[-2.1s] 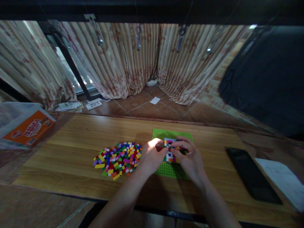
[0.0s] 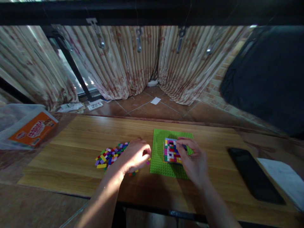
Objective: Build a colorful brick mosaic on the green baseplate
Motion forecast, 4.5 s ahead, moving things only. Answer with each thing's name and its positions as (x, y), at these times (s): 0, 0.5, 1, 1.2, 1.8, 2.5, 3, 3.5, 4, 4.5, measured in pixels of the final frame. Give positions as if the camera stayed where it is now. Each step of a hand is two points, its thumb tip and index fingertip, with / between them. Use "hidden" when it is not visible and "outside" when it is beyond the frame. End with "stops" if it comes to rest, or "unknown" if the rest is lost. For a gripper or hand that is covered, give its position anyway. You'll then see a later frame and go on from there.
left hand: (148, 156)/(149, 158) (151, 155)/(151, 159) (168, 151)/(169, 152) (168, 150)/(169, 151) (169, 150)/(167, 150) (169, 150)/(168, 149) (149, 153)/(152, 151) (144, 155)/(149, 158) (148, 152)/(150, 156) (151, 151)/(152, 154)
right hand: (179, 144)/(176, 145) (181, 143)/(178, 144) (181, 144)/(178, 144) (181, 144)/(178, 144) (174, 147)/(173, 144) (173, 147)/(170, 143) (181, 144)/(178, 143) (180, 143)/(176, 144) stops

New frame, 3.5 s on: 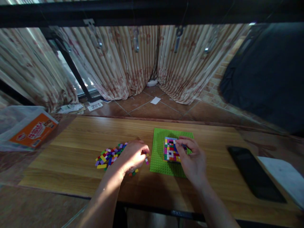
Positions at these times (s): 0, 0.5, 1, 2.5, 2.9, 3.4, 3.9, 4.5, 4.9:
left hand: (143, 155)/(148, 158) (148, 152)/(150, 156) (151, 151)/(151, 154) (163, 149)/(167, 139) (162, 149)/(167, 138) (162, 149)/(166, 137) (161, 149)/(166, 137) (139, 137)/(140, 128) (148, 143)/(150, 135)
right hand: (179, 143)/(175, 143) (178, 144)/(174, 144) (177, 144)/(174, 144) (172, 146)/(170, 143) (170, 147)/(168, 143) (169, 147)/(167, 147) (171, 147)/(168, 146) (180, 141)/(178, 139) (175, 141)/(175, 138)

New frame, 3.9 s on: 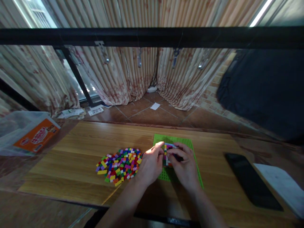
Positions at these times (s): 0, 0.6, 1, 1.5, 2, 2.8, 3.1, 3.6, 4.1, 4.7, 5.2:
small pink brick: hidden (148, 165) (148, 165) (148, 165) (148, 165) (148, 165) (148, 165) (148, 165) (146, 162) (150, 156) (165, 155)
small purple brick: hidden hidden hidden hidden hidden hidden hidden hidden hidden (148, 155) (162, 153)
left hand: (161, 155)/(165, 143) (140, 143)/(140, 134) (148, 148)/(150, 141) (163, 155)/(166, 157) (163, 155)/(166, 158) (157, 151)/(161, 149) (140, 142)/(144, 141) (141, 143)/(145, 142) (143, 147)/(147, 147) (149, 148)/(152, 148) (163, 156)/(165, 156)
right hand: (170, 153)/(168, 152) (179, 148)/(177, 145) (174, 148)/(174, 144) (170, 151)/(172, 145) (169, 153)/(171, 144) (169, 153)/(169, 145) (168, 153)/(168, 144) (149, 166)/(147, 162) (150, 166)/(147, 160) (154, 160)/(149, 155) (167, 158)/(166, 150)

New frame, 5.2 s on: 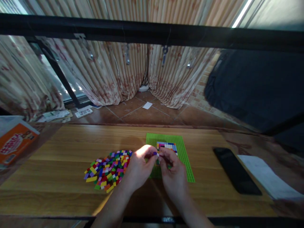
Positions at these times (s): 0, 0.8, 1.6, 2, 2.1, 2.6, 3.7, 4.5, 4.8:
small pink brick: (158, 155) (182, 155) (177, 153) (177, 154) (177, 153) (177, 152) hidden hidden hidden
small purple brick: (155, 153) (158, 150) (159, 150) (159, 151) (159, 151) (159, 151) (169, 153) (177, 154) hidden
left hand: (156, 156)/(158, 156) (158, 152)/(160, 151) (160, 153)/(161, 151) (160, 154)/(162, 152) (160, 153)/(162, 151) (160, 153)/(162, 151) (167, 155)/(171, 152) (174, 155)/(176, 154) (175, 155)/(177, 156)
right hand: (161, 158)/(159, 150) (184, 156)/(181, 154) (177, 156)/(176, 156) (175, 157)/(176, 155) (177, 155)/(178, 153) (177, 152)/(177, 153) (184, 147)/(179, 152) (179, 150)/(177, 151) (178, 153)/(177, 152)

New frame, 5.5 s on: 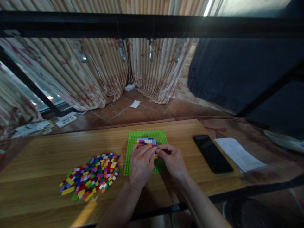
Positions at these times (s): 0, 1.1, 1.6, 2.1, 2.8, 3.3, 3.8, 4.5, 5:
left hand: (154, 151)/(158, 150) (150, 151)/(153, 151) (151, 150)/(153, 153) (151, 151)/(153, 154) (136, 149)/(140, 143) (135, 156)/(142, 150) (119, 149)/(125, 145) (96, 148)/(101, 143) (107, 151)/(113, 147)
right hand: (155, 149)/(156, 149) (155, 149)/(156, 150) (155, 149)/(157, 149) (155, 149)/(155, 146) (156, 142)/(155, 145) (154, 146)/(155, 142) (144, 151)/(143, 148) (120, 173)/(115, 170) (120, 172)/(115, 173)

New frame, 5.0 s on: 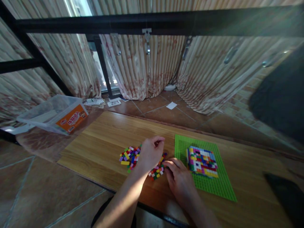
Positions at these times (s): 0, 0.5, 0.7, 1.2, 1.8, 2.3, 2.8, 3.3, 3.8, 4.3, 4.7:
small dark pink brick: hidden (175, 163) (184, 164) (214, 159) (221, 161) (212, 161) (205, 160) (205, 162) (206, 162) (207, 158) hidden
left hand: (162, 142)/(167, 141) (168, 147)/(173, 147) (173, 149)/(177, 149) (179, 150)/(182, 150) (182, 151)/(185, 152) (183, 152)/(185, 151) (185, 153)/(187, 154) (186, 154)/(189, 155) stops
right hand: (168, 167)/(162, 166) (178, 164)/(173, 161) (186, 163)/(184, 160) (217, 160)/(213, 156) (223, 164)/(222, 158) (217, 164)/(211, 160) (209, 164)/(205, 162) (209, 163)/(207, 164) (209, 163)/(207, 164) (211, 162)/(206, 158) (211, 163)/(204, 159)

